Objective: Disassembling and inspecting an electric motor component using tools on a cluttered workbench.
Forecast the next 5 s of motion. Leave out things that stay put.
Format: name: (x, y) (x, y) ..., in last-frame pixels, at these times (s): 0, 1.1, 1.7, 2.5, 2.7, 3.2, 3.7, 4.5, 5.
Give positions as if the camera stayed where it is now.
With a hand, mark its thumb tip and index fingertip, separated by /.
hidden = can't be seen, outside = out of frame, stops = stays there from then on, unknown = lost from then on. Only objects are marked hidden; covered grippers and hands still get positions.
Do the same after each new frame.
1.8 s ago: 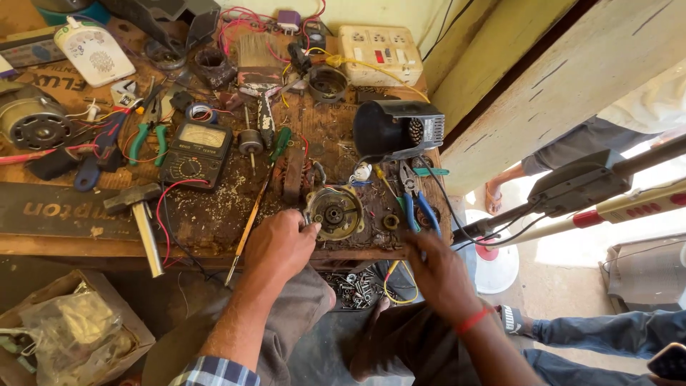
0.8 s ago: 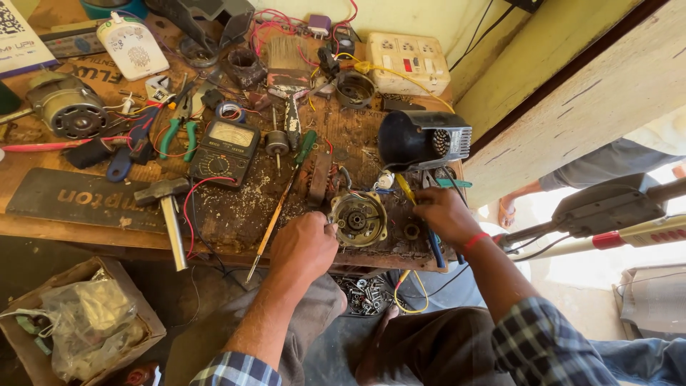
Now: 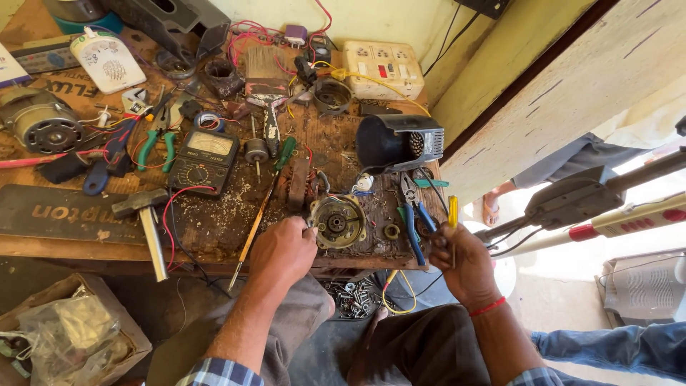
yellow-handled screwdriver: (453, 217) (455, 232) (470, 222) (416, 220) (419, 225) (415, 229) (416, 237) (408, 230) (403, 230)
left hand: (315, 231)/(306, 237) (315, 231)/(306, 239) (315, 231)/(305, 236) (320, 228)/(306, 220) (331, 231)/(326, 210) (333, 230)/(330, 228) (331, 230)/(333, 222) (322, 226)/(321, 229) (326, 214)/(323, 206)
right hand: (449, 236)/(446, 236) (446, 243)/(455, 245) (461, 228)/(467, 231) (408, 228)/(415, 240) (409, 234)/(420, 244) (402, 240)/(417, 246) (404, 246)/(415, 252) (400, 237)/(412, 242) (393, 244)/(405, 229)

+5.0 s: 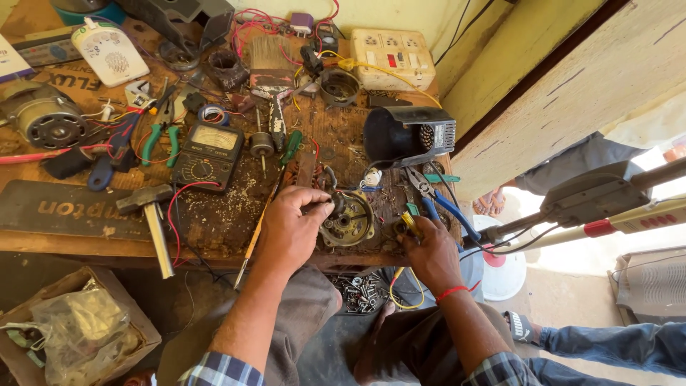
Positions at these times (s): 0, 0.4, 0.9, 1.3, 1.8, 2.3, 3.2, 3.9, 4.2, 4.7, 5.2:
yellow-handled screwdriver: (411, 223) (411, 222) (444, 217) (361, 207) (344, 215) (343, 214) (350, 211) (392, 285) (396, 289) (350, 214) (341, 219)
small metal ring: (401, 228) (404, 228) (424, 218) hidden hidden hidden hidden hidden hidden hidden hidden
left hand: (331, 207)/(328, 199) (328, 202)/(329, 194) (318, 194)/(320, 188) (315, 193)/(316, 187) (312, 192)/(312, 187) (314, 194)/(316, 188) (316, 196)/(316, 190) (340, 214)/(340, 205) (338, 211)/(338, 203) (318, 194)/(314, 186) (317, 195)/(312, 186)
right hand: (401, 237)/(413, 221) (401, 236)/(416, 224) (419, 226)/(423, 218) (358, 227)/(368, 210) (350, 227)/(349, 212) (348, 229)/(351, 213) (348, 222)/(347, 202) (385, 293)/(385, 304) (387, 301)/(387, 305) (351, 223)/(356, 213) (350, 225)/(345, 212)

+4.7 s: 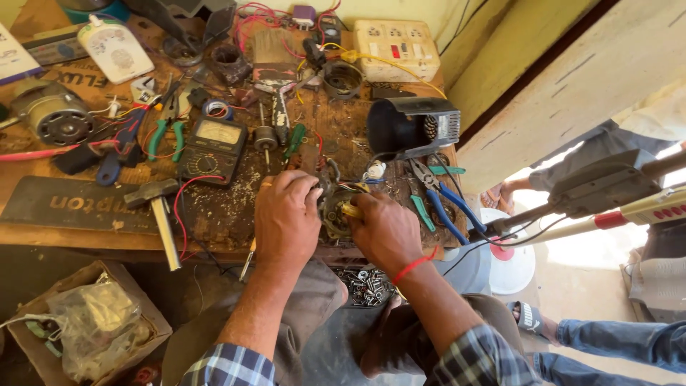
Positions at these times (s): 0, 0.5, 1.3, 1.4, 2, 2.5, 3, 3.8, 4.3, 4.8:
yellow-handled screwdriver: (350, 210) (342, 215) (359, 201) (383, 199) (414, 256) (352, 212) (348, 215) (420, 215) (404, 213) (435, 243)
left hand: (317, 190)/(314, 181) (317, 191)/(311, 182) (320, 199)/(319, 191) (328, 202)/(326, 193) (333, 209)/(336, 209) (322, 214)/(330, 208) (322, 213)/(327, 204) (338, 217)/(335, 209) stops
right hand: (351, 218)/(357, 209) (351, 221)/(346, 207) (357, 213)/(354, 193) (369, 210)/(375, 197) (395, 260)/(392, 258) (365, 218)/(358, 181) (362, 224)/(354, 182) (393, 218)/(393, 207) (383, 214)/(381, 209) (406, 234)/(395, 236)

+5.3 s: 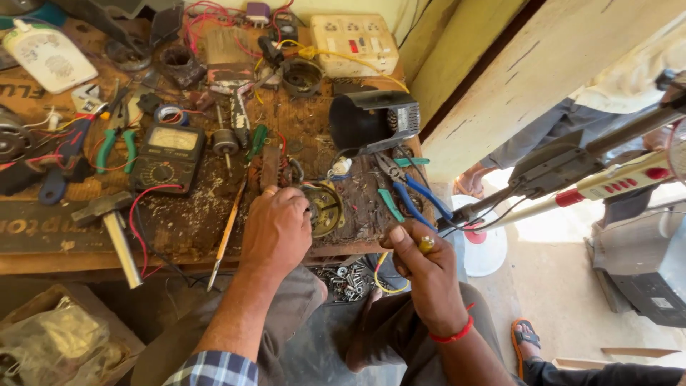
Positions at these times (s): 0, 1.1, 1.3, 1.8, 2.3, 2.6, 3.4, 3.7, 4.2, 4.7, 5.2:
yellow-handled screwdriver: (427, 246) (335, 225) (326, 223) (324, 223) (388, 204) (376, 209) (370, 204) stops
round metal motor end cover: (320, 209) (313, 210) (307, 211) (307, 211) (322, 208) stops
left hand: (307, 214)/(304, 204) (291, 209)/(288, 201) (288, 207)/(285, 198) (291, 209)/(289, 199) (307, 214)/(305, 205) (310, 216)/(308, 205) (313, 214)/(309, 203) (311, 212)/(309, 203) (315, 216)/(313, 204) stops
right hand: (393, 236)/(394, 250) (330, 220)/(324, 210) (329, 225)/(319, 211) (327, 224)/(322, 212) (362, 204)/(362, 196) (352, 206)/(346, 200) (344, 203)/(340, 205) stops

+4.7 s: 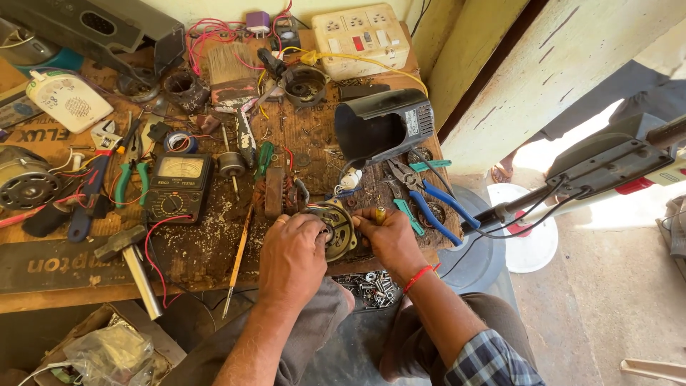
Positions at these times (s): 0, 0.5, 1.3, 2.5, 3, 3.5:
yellow-handled screwdriver: (379, 216) (383, 213) (394, 196) (379, 194) stops
left hand: (325, 236)/(319, 226) (325, 236)/(321, 224) (214, 297)/(176, 274) outside outside outside
right hand: (354, 219)/(348, 220) (356, 221)/(351, 217) (395, 238)/(382, 201) outside outside outside

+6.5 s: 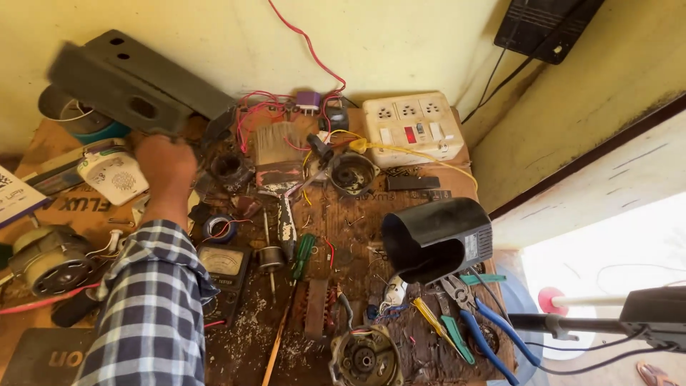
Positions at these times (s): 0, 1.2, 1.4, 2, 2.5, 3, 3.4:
round metal motor end cover: (364, 358) (364, 358) (364, 358) (364, 358) (364, 358) (377, 365) (372, 358)
long dark grey plastic housing: (134, 88) outside outside outside hidden hidden hidden
left hand: (185, 139)/(178, 144) outside outside outside outside outside/(332, 383) outside/(328, 375)

